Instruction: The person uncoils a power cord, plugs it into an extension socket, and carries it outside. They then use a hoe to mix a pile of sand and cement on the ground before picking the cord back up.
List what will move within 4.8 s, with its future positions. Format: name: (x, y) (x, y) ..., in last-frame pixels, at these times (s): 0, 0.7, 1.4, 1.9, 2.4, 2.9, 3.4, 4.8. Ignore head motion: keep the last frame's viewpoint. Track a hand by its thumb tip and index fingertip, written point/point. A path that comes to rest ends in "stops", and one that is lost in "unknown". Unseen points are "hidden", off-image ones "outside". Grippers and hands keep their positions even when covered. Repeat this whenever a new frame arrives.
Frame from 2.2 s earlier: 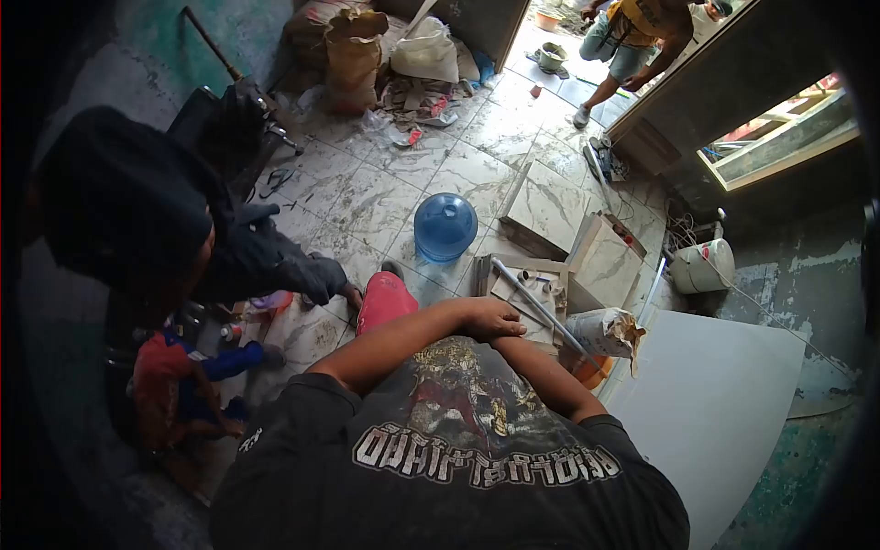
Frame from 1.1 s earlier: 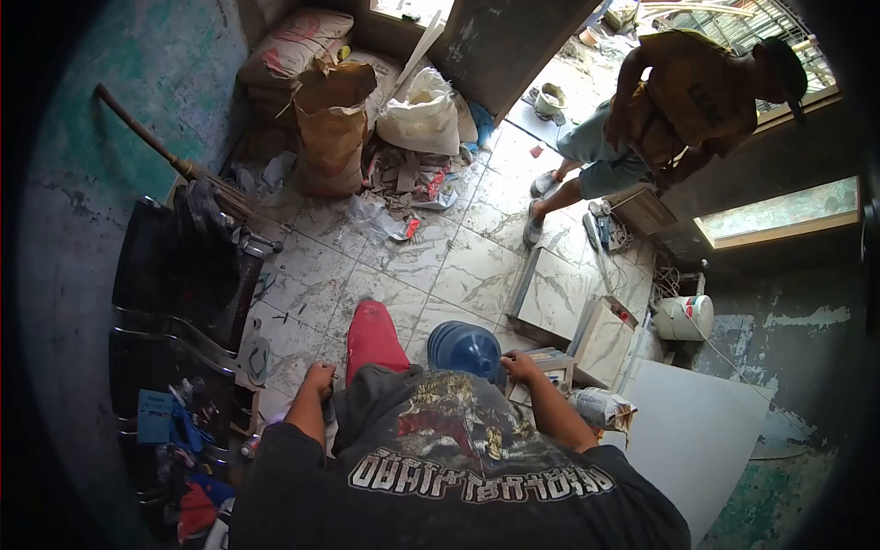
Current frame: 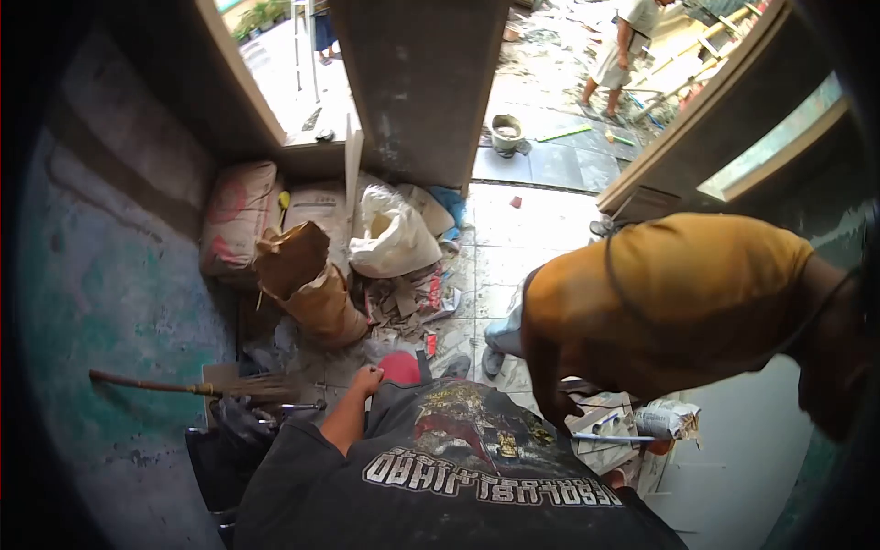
left hand: (382, 368)/(377, 371) (526, 255)/(520, 254) (487, 144)/(482, 148) (541, 165)/(536, 170) (551, 116)/(546, 119) (579, 120)/(574, 123) (605, 168)/(597, 171) (591, 125)/(584, 127)
right hand: (538, 421)/(537, 426) (573, 350)/(569, 355) (650, 211)/(648, 216) (654, 195)/(653, 200) (624, 241)/(620, 246) (601, 250)/(600, 255) (659, 300)/(655, 304) (659, 205)/(654, 213)

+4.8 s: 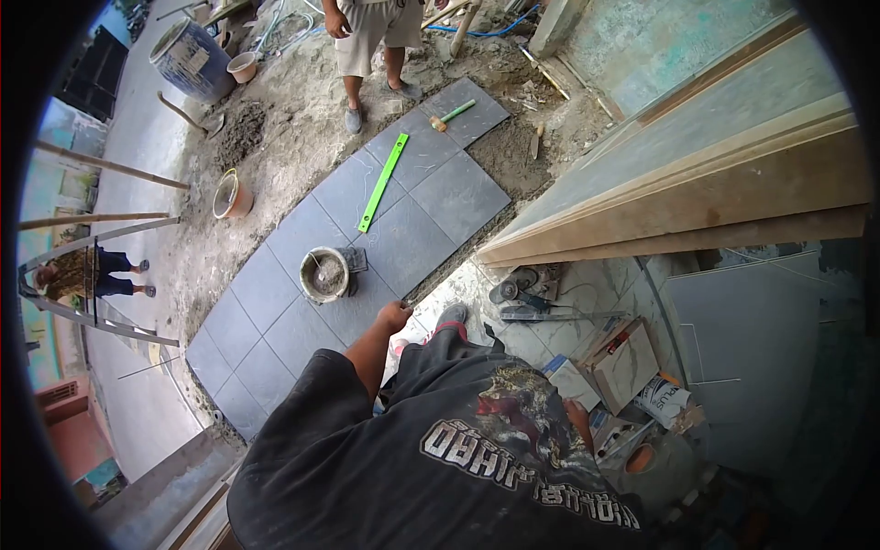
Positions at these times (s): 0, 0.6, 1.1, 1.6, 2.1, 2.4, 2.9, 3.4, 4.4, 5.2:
left hand: (412, 311)/(406, 312) (425, 301)/(419, 302) (525, 327)/(520, 325) (569, 425)/(562, 420) (568, 459)/(566, 459) (558, 508)/(553, 509) (613, 489)/(607, 486) (638, 472)/(632, 468) (637, 486)/(631, 486) (706, 470)/(703, 467)
right hand: (567, 398)/(564, 399) (543, 415)/(536, 418) (475, 475)/(471, 474) (505, 544)/(500, 541) outside outside outside (561, 544)/(556, 543) (637, 511)/(635, 510) (643, 516)/(641, 515)

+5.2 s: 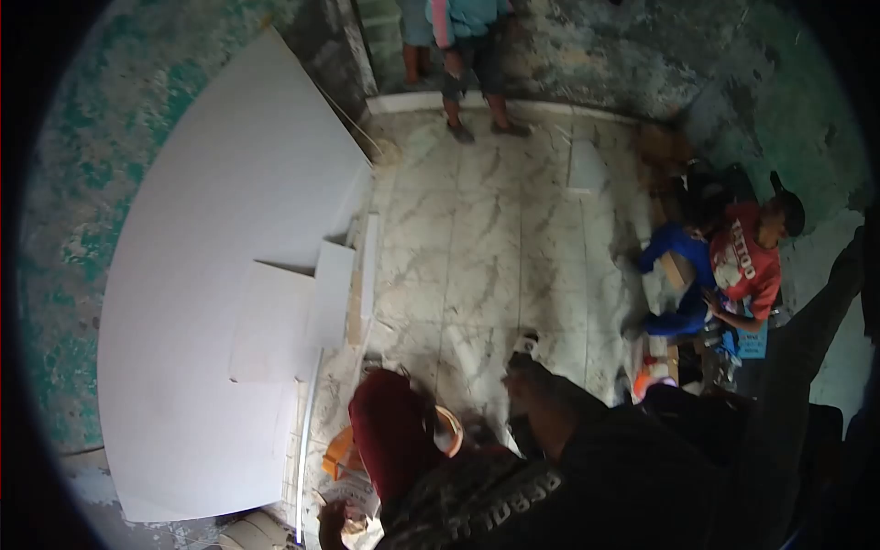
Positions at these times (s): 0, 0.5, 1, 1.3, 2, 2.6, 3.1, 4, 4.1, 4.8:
black extension cord with cream socket box: hidden hidden (532, 113) (532, 113) (532, 113) outside outside (561, 8) (563, 12) (555, 25)
left hand: (343, 504)/(345, 503) (331, 301)/(334, 306) (357, 170)/(358, 175) (368, 182)/(371, 188) (393, 61)/(396, 66) (435, 99)/(434, 105) (434, 94)/(434, 100) (532, 28)/(532, 28) (525, 33)/(525, 33) (532, 5)/(528, 7)
right hand: (504, 392)/(505, 388) (547, 328)/(548, 331) (554, 267)/(553, 273) (542, 103)/(548, 112) outside outside outside outside outside (594, 35)/(589, 38)

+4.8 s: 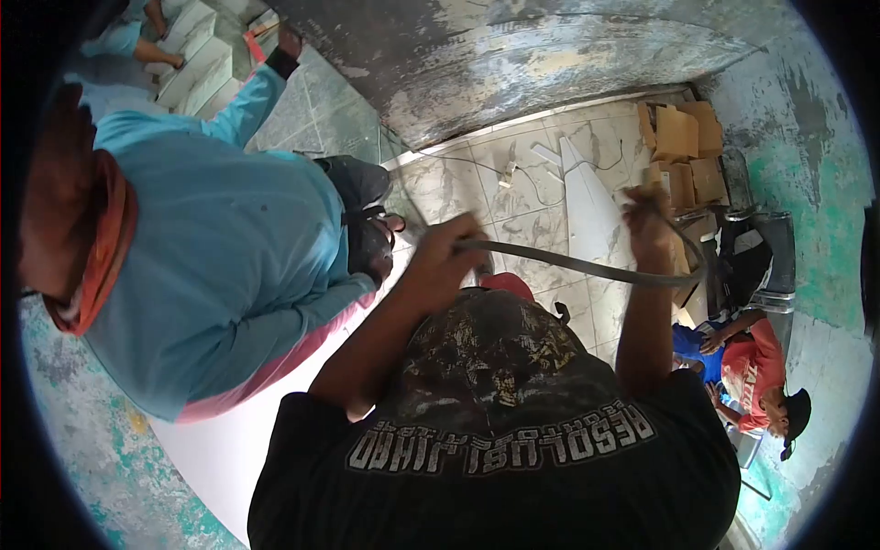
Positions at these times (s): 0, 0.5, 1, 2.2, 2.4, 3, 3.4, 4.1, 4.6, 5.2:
black extension cord with cream socket box: (564, 261) (558, 255) (446, 254) (503, 203) (494, 165) (477, 157) (464, 152) (507, 183) (510, 184) (516, 189)
thin black power cord: (602, 168) (602, 168) (602, 168) (602, 168) (602, 168) (602, 168) (602, 168) (602, 168) (539, 159) (540, 167)
left hand: (481, 243)/(470, 249) (529, 279)/(508, 279) (393, 193)/(356, 180) (466, 223)/(457, 231) (460, 209)/(451, 220) (456, 176)/(451, 184) (464, 169)/(465, 178) (505, 180)/(499, 185) (507, 179)/(503, 181) (507, 177)/(505, 178)
right hand: (659, 192)/(642, 189) (439, 225)/(417, 223) (514, 274)/(521, 274) (573, 195)/(559, 199) (578, 213)/(571, 222) (544, 236)/(542, 243) (538, 217)/(540, 220) (505, 189)/(511, 177) (507, 190)/(513, 178) (513, 196)/(520, 181)

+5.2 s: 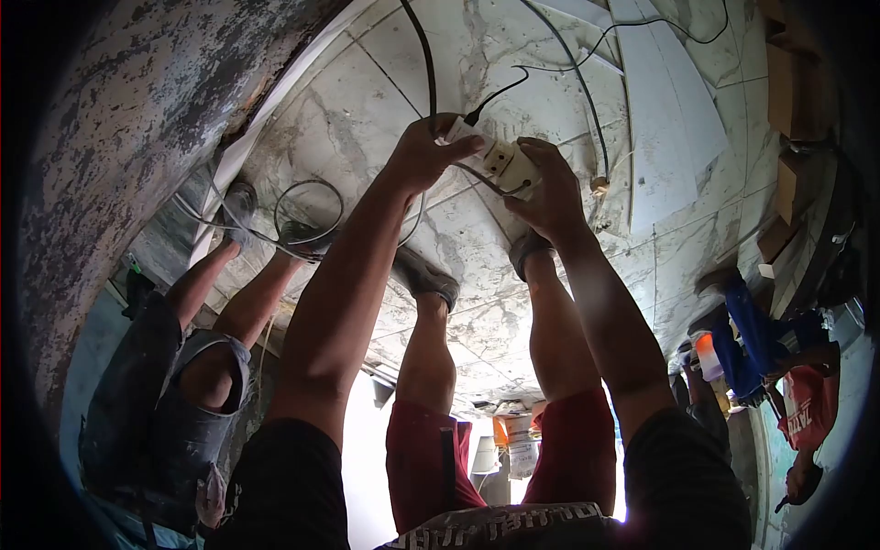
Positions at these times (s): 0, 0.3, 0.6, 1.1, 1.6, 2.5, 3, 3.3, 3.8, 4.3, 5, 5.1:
black extension cord with cream socket box: (517, 173) (551, 200) (531, 182) (478, 215) (445, 229) (460, 217) (438, 355) outside hidden hidden hidden hidden
cream multi-plug adapter: (496, 157) (537, 177) (519, 162) (473, 194) (464, 211) (487, 190) (535, 104) (535, 104) (535, 104) hidden hidden hidden
thin black power cord: (575, 65) (575, 65) (592, 51) (592, 51) (592, 51) (592, 51) (592, 51) (592, 51) (592, 51) hidden hidden hidden
left hand: (479, 141)/(473, 131) (435, 107)/(429, 118) (415, 116)/(409, 127) (480, 235)/(461, 193) (468, 239)/(441, 203) (480, 239)/(445, 207) (467, 392)/(430, 338) outside unknown
right hand: (510, 193)/(526, 146) (531, 208)/(559, 174) (509, 192)/(541, 172) (457, 226)/(498, 206) (486, 216)/(486, 197) (512, 167)/(504, 178) (523, 177)/(560, 132) outside unknown

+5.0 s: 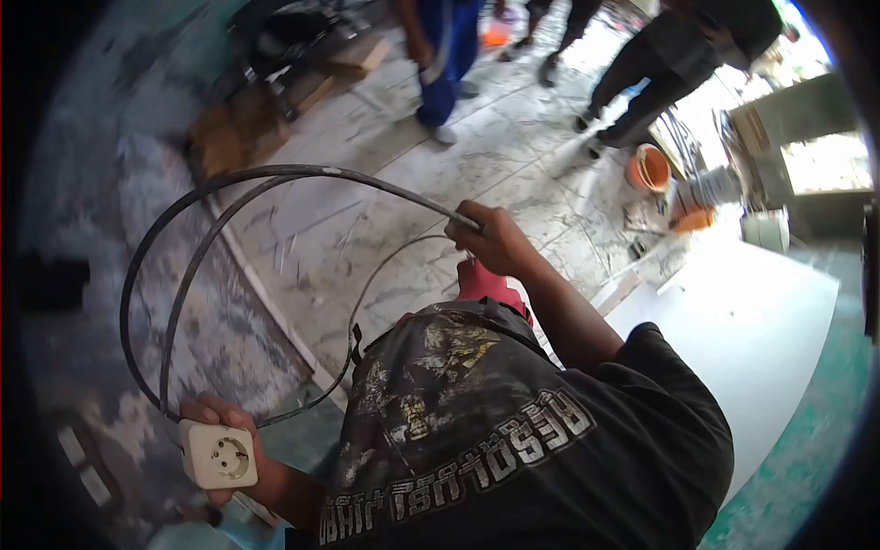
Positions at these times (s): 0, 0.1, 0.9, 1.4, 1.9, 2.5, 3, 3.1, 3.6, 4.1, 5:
black extension cord with cream socket box: (220, 454) (259, 420) (608, 59) (712, 102) (767, 113) (774, 90) (756, 57) (752, 48) (733, 7) outside outside
left hand: (235, 514)/(208, 431) (264, 487)/(242, 376) (687, 49)/(661, 52) (741, 97)/(741, 105) (791, 114)/(780, 111) (786, 75)/(783, 89) (765, 47)/(763, 58) (760, 39)/(759, 50) outside/(739, 8) outside outside
right hand: (456, 236)/(465, 237) (527, 233)/(529, 239) (709, 193)/(705, 201) (774, 239)/(768, 243) (792, 219)/(789, 222) (832, 193)/(831, 197) (837, 157)/(837, 158) (836, 147)/(836, 148) unknown

